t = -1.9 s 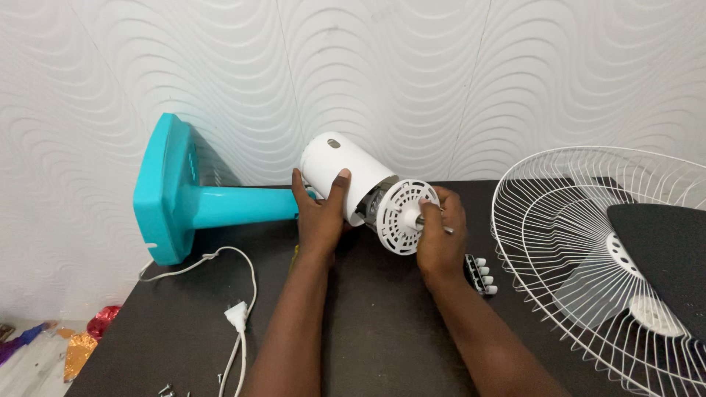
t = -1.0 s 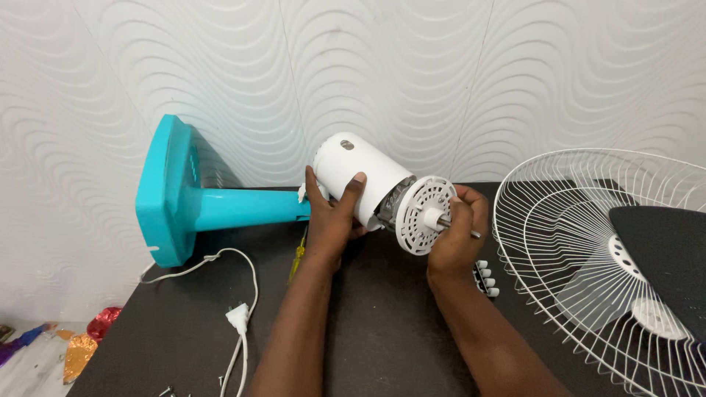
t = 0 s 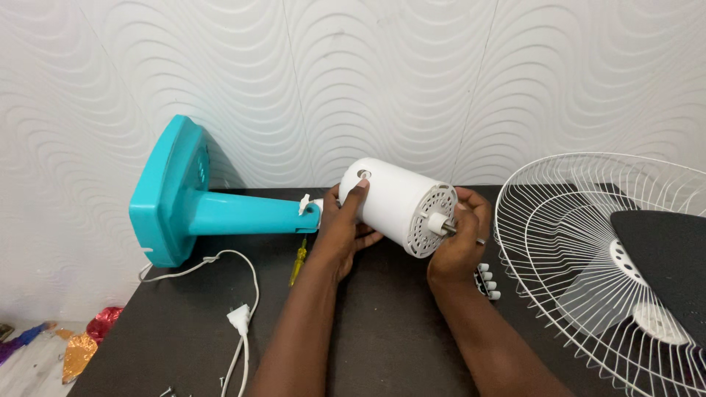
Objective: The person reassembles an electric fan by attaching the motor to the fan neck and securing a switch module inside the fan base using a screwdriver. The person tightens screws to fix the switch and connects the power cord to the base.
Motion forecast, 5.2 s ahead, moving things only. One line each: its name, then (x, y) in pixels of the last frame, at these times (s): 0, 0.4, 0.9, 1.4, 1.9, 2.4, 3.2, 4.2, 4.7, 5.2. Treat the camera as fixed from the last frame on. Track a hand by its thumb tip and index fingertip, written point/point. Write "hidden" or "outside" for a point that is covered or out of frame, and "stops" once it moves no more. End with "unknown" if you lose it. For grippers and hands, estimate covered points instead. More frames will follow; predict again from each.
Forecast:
white cylindrical motor housing: (388, 200) (387, 204) (379, 203) (375, 203) (373, 201) (358, 195) (357, 195) (365, 190) stops
fan motor with vented plate and shaft: (431, 219) (429, 219) (419, 221) (416, 221) (414, 223) (388, 220) (387, 221) (400, 220) (399, 220) (395, 219)
left hand: (364, 180)/(354, 186) (361, 183)/(353, 191) (359, 179)/(348, 188) (354, 184)/(361, 189) (337, 180)/(358, 190) (325, 178)/(363, 180) (322, 176)/(366, 179) (330, 175)/(367, 180) (327, 179)/(366, 180) (318, 180)/(371, 181)
right hand: (462, 208)/(456, 192) (460, 206)/(455, 189) (446, 204)/(441, 192) (445, 200)/(443, 190) (423, 200)/(428, 183) (358, 267)/(413, 167) (368, 235)/(411, 167) (386, 224)/(420, 168) (383, 220)/(411, 172) (376, 225)/(388, 191)

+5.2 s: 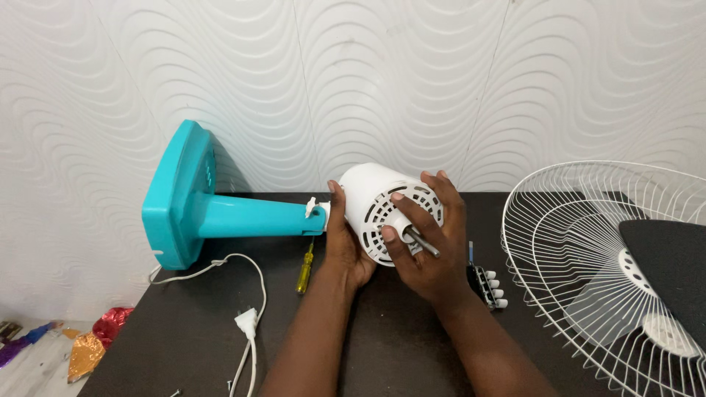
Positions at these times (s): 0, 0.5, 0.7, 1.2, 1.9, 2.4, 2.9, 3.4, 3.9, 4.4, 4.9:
fan motor with vented plate and shaft: (402, 224) (399, 225) (400, 225) (401, 222) (394, 215) (397, 219) (376, 215) (377, 219) (376, 219) (381, 222) (372, 212)
left hand: (326, 184)/(378, 186) (343, 184)/(383, 190) (344, 182)/(384, 189) (348, 184)/(383, 195) (345, 181)/(386, 206) (345, 180)/(388, 199) (327, 185)/(375, 190) (328, 187)/(378, 192) (329, 186)/(378, 191) (332, 183)/(380, 189) (325, 183)/(375, 189)
right hand: (383, 230)/(396, 196) (380, 233)/(385, 204) (382, 232)/(387, 203) (386, 224)/(392, 195) (381, 218)/(386, 185) (378, 230)/(411, 179) (421, 203)/(417, 187) (421, 197)/(407, 190) (418, 201)/(403, 190) (420, 199)/(406, 191) (405, 224)/(406, 183)

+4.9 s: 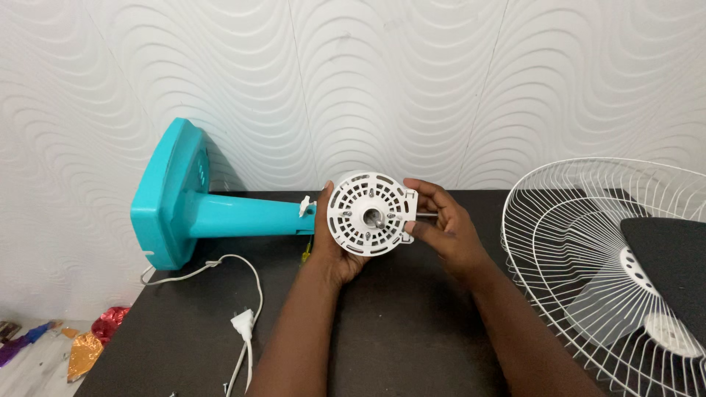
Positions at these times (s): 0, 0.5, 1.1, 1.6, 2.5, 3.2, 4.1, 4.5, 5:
fan motor with vented plate and shaft: (371, 214) (364, 211) (364, 210) (370, 210) (371, 210) (370, 207) (391, 208) (393, 208) (398, 211)
left hand: (323, 184)/(374, 190) (314, 187)/(366, 187) (316, 185)/(369, 189) (320, 188)/(373, 191) (320, 185)/(374, 189) (318, 188)/(375, 189) (332, 183)/(386, 190) stops
right hand: (405, 226)/(406, 184) (410, 217)/(428, 188) (404, 217)/(421, 186) (406, 219)/(414, 191) (408, 225)/(412, 191) (392, 240)/(399, 207) (375, 228)/(412, 199) (373, 228)/(415, 197) (384, 219)/(419, 199)

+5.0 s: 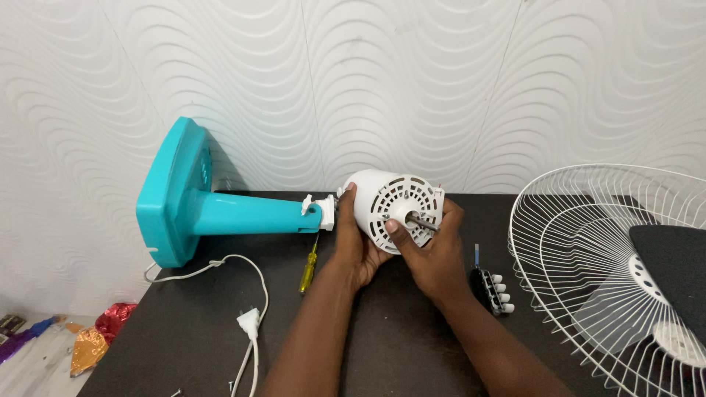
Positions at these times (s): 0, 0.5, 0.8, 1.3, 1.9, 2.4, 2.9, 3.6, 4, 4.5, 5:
white cylindrical motor housing: (373, 200) (384, 201) (386, 207) (396, 224) (394, 224) (393, 231) (397, 240) (397, 239) (403, 241) (411, 232) (406, 228)
fan motor with vented plate and shaft: (406, 214) (421, 211) (424, 212) (413, 219) (400, 216) (403, 213) (405, 195) (402, 191) (409, 191) (419, 180) (408, 181)
left hand: (347, 185)/(396, 197) (354, 186)/(387, 228) (358, 192)/(366, 243) (360, 188)/(367, 187) (345, 191)/(376, 192) (348, 193)/(370, 200) (355, 198)/(374, 210) (357, 204)/(365, 221) (361, 206)/(363, 206) (375, 205)/(374, 205) (354, 202)/(356, 217)
right hand: (392, 221)/(428, 202) (409, 216)/(443, 198) (416, 215)/(445, 194) (398, 226)/(438, 192) (400, 229)/(436, 192) (404, 229)/(446, 191) (423, 222)/(444, 188) (450, 206)/(444, 183) (435, 211)/(439, 184) (425, 210)/(447, 180) (386, 228)/(445, 183)

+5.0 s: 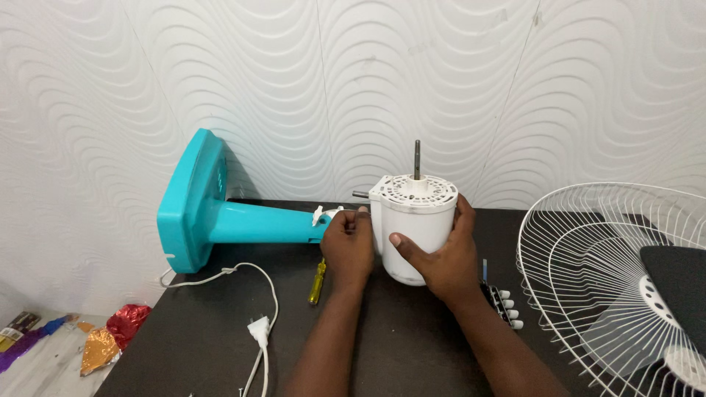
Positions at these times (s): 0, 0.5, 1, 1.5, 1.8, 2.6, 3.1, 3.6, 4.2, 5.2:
white cylindrical motor housing: (414, 237) (414, 236) (415, 234) (419, 230) (418, 230) (418, 230) (421, 232) (422, 232) (423, 228) (422, 226)
turquoise fan base with neck and cord: (208, 215) (208, 215) (208, 215) (213, 213) (208, 208) (218, 205) (210, 213) (214, 213) (221, 207) (238, 208)
left hand: (363, 210)/(365, 224) (305, 202)/(307, 210) (290, 223)/(261, 247) (286, 207)/(278, 221) (279, 201)/(277, 201) (268, 208)/(282, 195) (265, 206)/(274, 202) (273, 205)/(276, 207) (279, 205)/(281, 207) (312, 202)/(304, 200)
right hand: (393, 237)/(452, 193) (391, 238)/(455, 190) (393, 238)/(456, 193) (400, 229)/(449, 191) (404, 228)/(454, 193) (401, 230)/(460, 190) (409, 227)/(458, 192) (413, 228)/(458, 193) (418, 223)/(461, 190) (406, 227)/(460, 185)

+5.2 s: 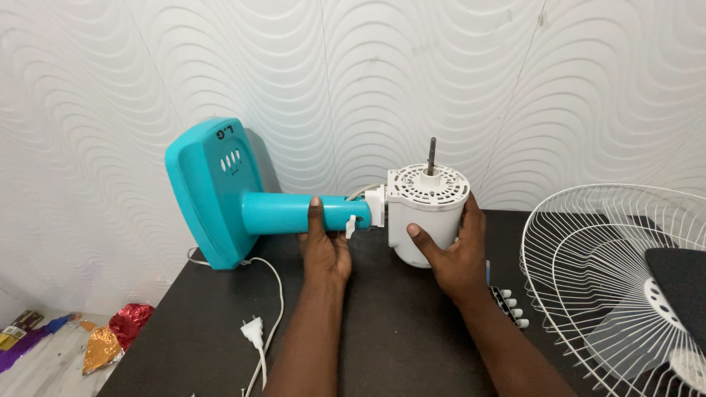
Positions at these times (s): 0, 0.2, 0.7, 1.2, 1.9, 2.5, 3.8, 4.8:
white cylindrical motor housing: (426, 227) (425, 227) (423, 229) (432, 229) (437, 224) (457, 221) stops
fan motor with vented plate and shaft: (430, 184) (429, 184) (427, 186) (436, 185) (442, 181) (465, 180) stops
turquoise fan base with neck and cord: (243, 207) (244, 208) (241, 209) (249, 205) (258, 205) (279, 209) (286, 207) (286, 207)
left hand: (317, 202)/(308, 201) (317, 202)/(304, 203) (290, 207)/(308, 206) (311, 202)/(320, 204) (326, 204)/(315, 205) (346, 210)/(336, 208) (382, 234)/(356, 234) (343, 294)/(340, 275)
right hand: (410, 228)/(464, 187) (411, 227)/(465, 188) (409, 228)/(470, 188) (409, 230)/(464, 190) (415, 225)/(480, 186) (444, 226)/(510, 204) (386, 269)/(397, 264) (383, 274)/(394, 268)

